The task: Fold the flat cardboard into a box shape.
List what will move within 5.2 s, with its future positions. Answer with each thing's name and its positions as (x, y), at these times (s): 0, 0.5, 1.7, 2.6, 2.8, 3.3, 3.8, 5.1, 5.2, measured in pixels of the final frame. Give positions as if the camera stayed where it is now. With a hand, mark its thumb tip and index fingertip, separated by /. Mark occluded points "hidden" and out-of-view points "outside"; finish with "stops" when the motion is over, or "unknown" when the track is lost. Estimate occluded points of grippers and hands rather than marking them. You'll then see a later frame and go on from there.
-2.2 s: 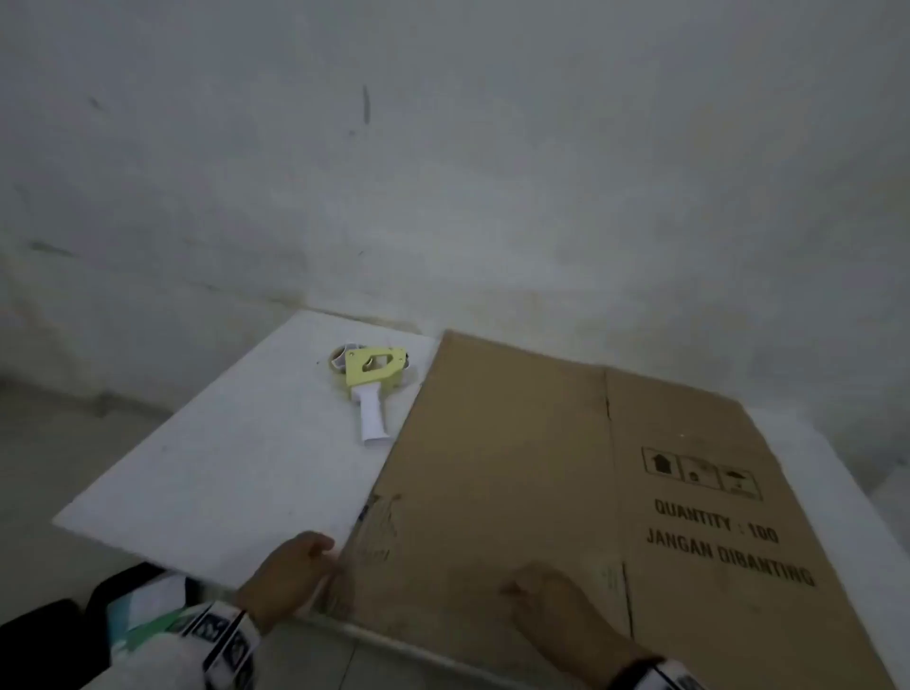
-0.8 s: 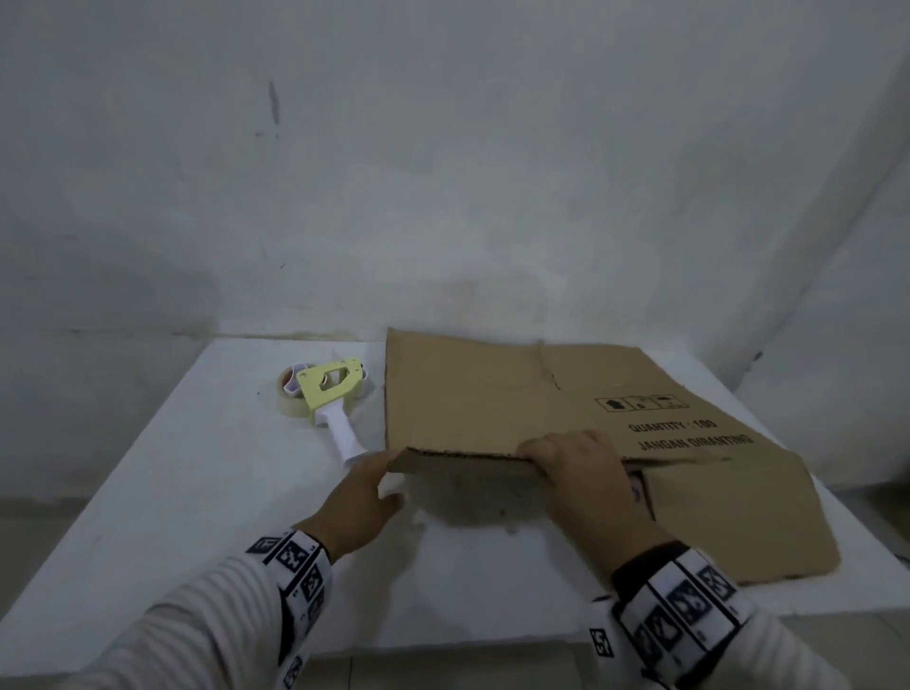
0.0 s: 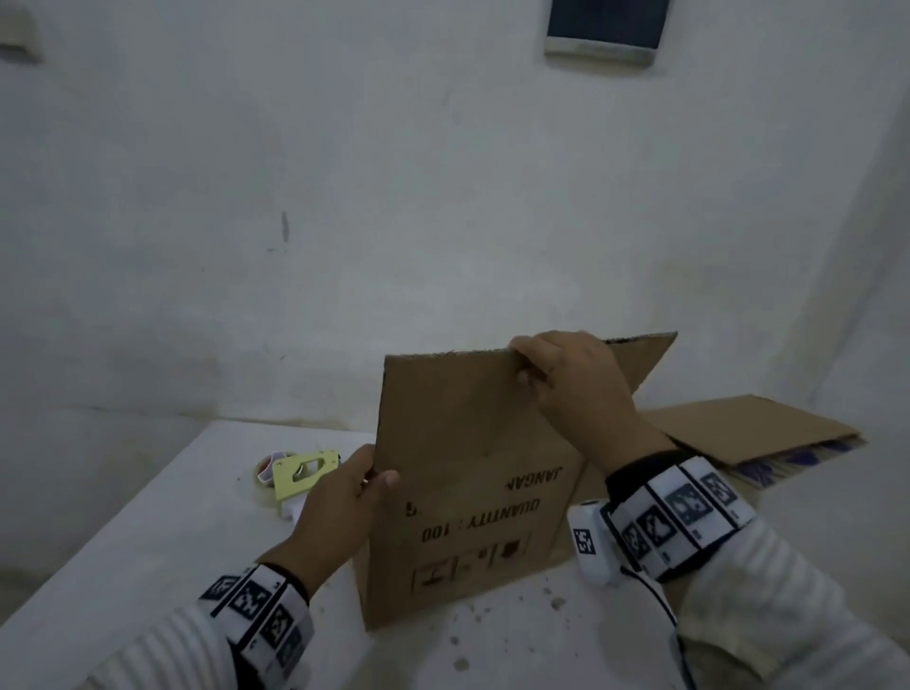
brown cardboard box: (547, 484) (521, 497) (530, 459) (506, 472) (522, 474) (552, 473) (546, 460) stops
left hand: (398, 466)/(396, 462) (354, 473)/(358, 463) (412, 443)/(427, 406) (463, 441)/(472, 401) (516, 429)/(511, 401) (581, 418)/(572, 415) (585, 427)/(576, 424) (591, 460)/(591, 469) (581, 471)/(582, 484)
right hand: (526, 375)/(514, 356) (510, 394)/(491, 368) (460, 453)/(456, 408) (563, 470)/(576, 426) (571, 466)/(571, 426) (668, 433)/(663, 411) (678, 393)/(678, 380) (711, 418)/(744, 436) (722, 425)/(752, 442)

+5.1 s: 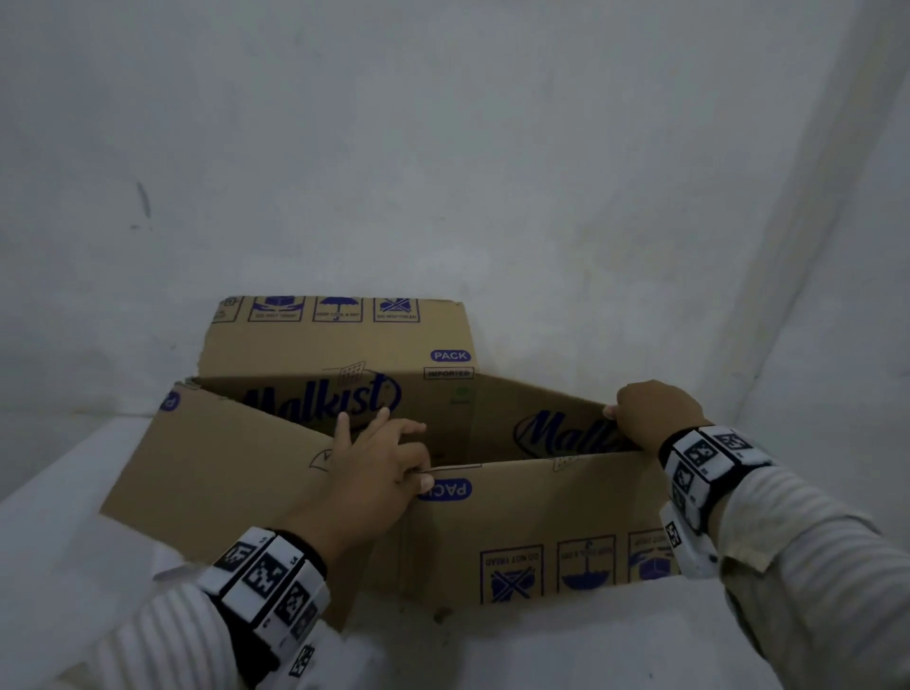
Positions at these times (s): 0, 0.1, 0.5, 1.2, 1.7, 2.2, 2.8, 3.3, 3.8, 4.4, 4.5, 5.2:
brown cardboard box: (434, 462) (423, 461) (386, 495) (392, 526) (410, 545) (405, 552) (408, 509) (409, 529) (414, 523) (445, 562) (450, 555) (426, 567)
left hand: (431, 465)/(427, 477) (415, 480)/(410, 496) (342, 519)/(331, 537) (290, 515)/(262, 532) (244, 524)/(216, 543) (236, 532)/(218, 508) (219, 523)/(221, 514) (193, 465)/(206, 429) (242, 502)/(269, 479) (424, 535)/(396, 476) (423, 538)/(395, 483) (392, 550)/(369, 478)
right hand: (608, 405)/(638, 426) (618, 414)/(642, 434) (635, 480)/(654, 503) (620, 526)/(642, 559) (608, 528)/(628, 549) (583, 510)/(590, 502) (293, 564)/(313, 525) (302, 601)/(317, 580) (317, 571)/(336, 563) (548, 602)/(580, 575) (569, 598)/(610, 573) (508, 636)/(527, 592)

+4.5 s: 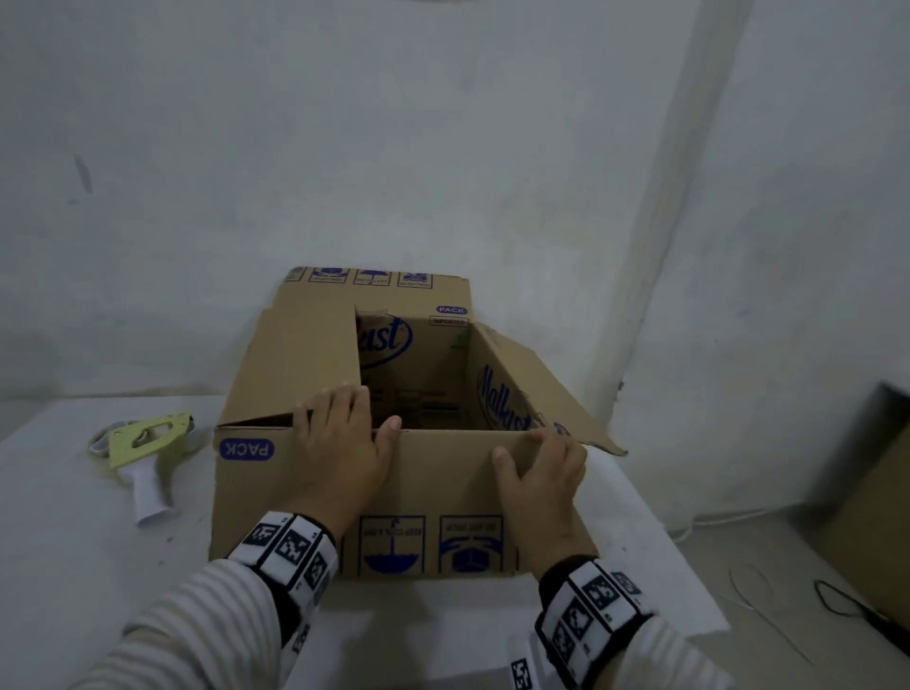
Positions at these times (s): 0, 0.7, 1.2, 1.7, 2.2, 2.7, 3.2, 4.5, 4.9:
brown cardboard box: (412, 434) (391, 437) (406, 430) (392, 432) (384, 438) (387, 417) (386, 422) (385, 403) (394, 401)
left hand: (392, 417)/(365, 394) (370, 429)/(346, 387) (205, 478)/(240, 407) (203, 478)/(236, 411) (210, 405)/(198, 440) (225, 387)/(211, 410) (231, 402)/(233, 401) (290, 303)/(295, 311) (264, 253)/(278, 261)
right hand: (497, 451)/(524, 435) (456, 480)/(469, 454) (317, 579)/(324, 498) (267, 577)/(264, 499) (387, 384)/(394, 310) (369, 377)/(397, 334) (379, 396)/(390, 396) (351, 320)/(352, 315) (356, 269)/(361, 225)

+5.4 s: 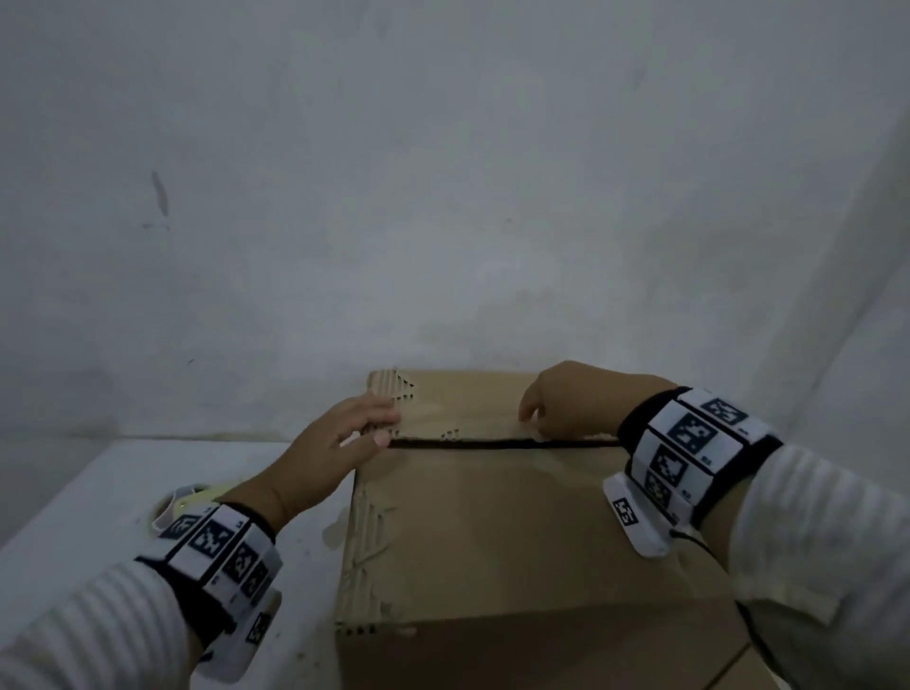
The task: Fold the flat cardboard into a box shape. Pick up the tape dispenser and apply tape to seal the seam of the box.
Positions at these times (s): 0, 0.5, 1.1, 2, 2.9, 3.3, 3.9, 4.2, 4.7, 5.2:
brown cardboard box: (526, 534) (505, 536) stops
yellow and white tape dispenser: (188, 502) (188, 502) (188, 502) (201, 503) (174, 362) (243, 318) (349, 320) (407, 341) (439, 364) (437, 379)
left hand: (396, 436)/(413, 417) (374, 454)/(383, 423) (92, 496)/(115, 482) (113, 549)/(126, 543) (151, 397)/(183, 398) (205, 371)/(230, 375) (304, 410)/(339, 411) (296, 426)/(313, 438) (336, 430)/(346, 439) (342, 452)/(349, 463)
right hand: (536, 429)/(524, 416) (452, 456)/(439, 430) (67, 469)/(93, 457) (195, 549)/(208, 553) (174, 396)/(186, 394) (263, 363)/(266, 358) (414, 381)/(426, 372) (482, 389)/(484, 384) (511, 407)/(513, 397) (509, 421)/(509, 414)

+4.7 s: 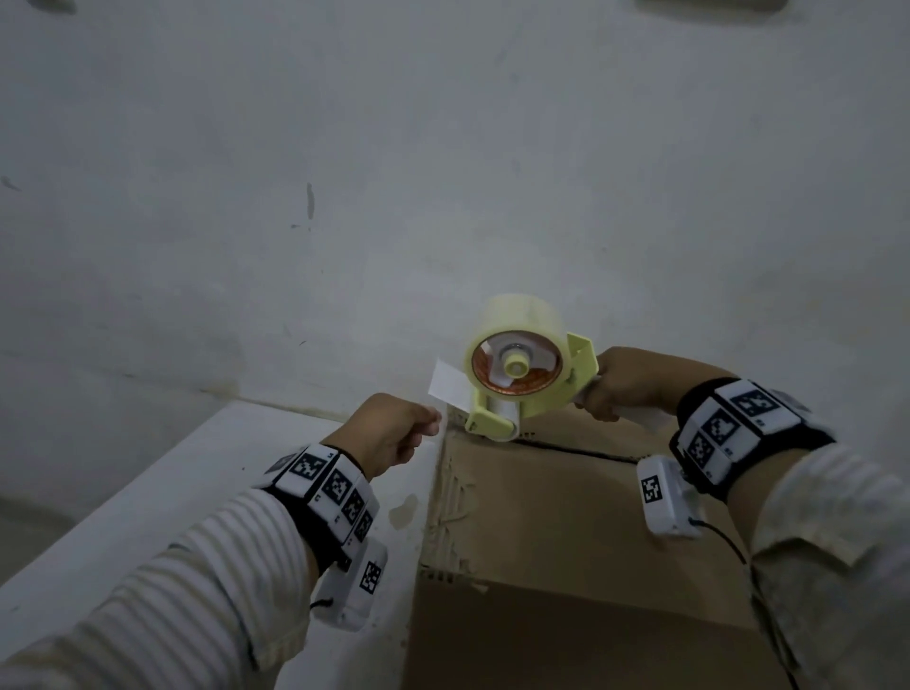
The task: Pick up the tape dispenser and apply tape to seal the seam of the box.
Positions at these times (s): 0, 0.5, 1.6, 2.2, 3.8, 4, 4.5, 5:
brown cardboard box: (583, 555) (583, 555) (583, 555) (583, 555) (583, 555) (583, 555) (563, 570) (560, 573)
yellow and white tape dispenser: (529, 370) (520, 385) (518, 388) (514, 391) (607, 409) (659, 417) (700, 437) (772, 439)
left hand: (430, 414)/(439, 423) (430, 435)/(437, 445) (455, 421)/(452, 453) (452, 463)/(458, 466) (461, 452)/(446, 426) (480, 452)/(459, 428) (575, 485)/(541, 482) (563, 476)/(536, 465)
right hand: (595, 418)/(598, 408) (589, 433)/(591, 425) (592, 441)/(593, 433) (585, 438)/(587, 424) (663, 458)/(637, 426) (717, 465)/(684, 429) (734, 480)/(692, 444) (818, 490)/(763, 446)

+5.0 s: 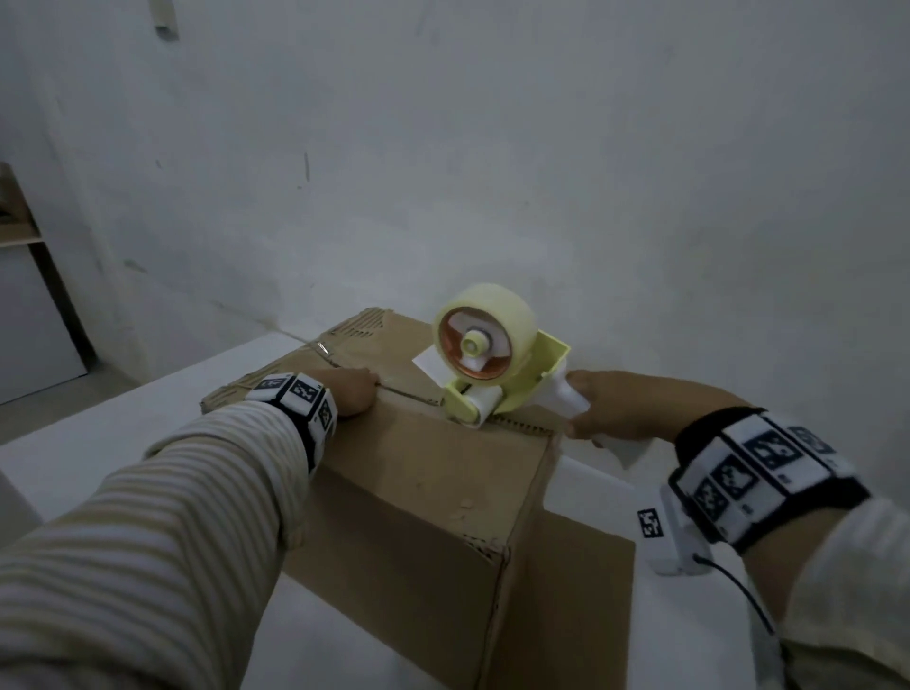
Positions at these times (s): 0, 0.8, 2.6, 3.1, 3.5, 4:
brown cardboard box: (412, 491) (426, 507) (439, 506) (436, 507) (439, 482) (439, 482)
yellow and white tape dispenser: (498, 359) (540, 378) (610, 444) (645, 407) (616, 312) (541, 252)
left hand: (361, 379)/(365, 375) (514, 448)/(453, 406) (508, 479)/(511, 431) (537, 467)/(523, 466) (509, 354)/(497, 389) (470, 292)/(480, 304)
right hand: (559, 425)/(547, 383) (619, 462)/(600, 427) (655, 549)/(654, 536) (648, 511)/(660, 495) (596, 416)/(609, 394) (526, 340)/(543, 336)

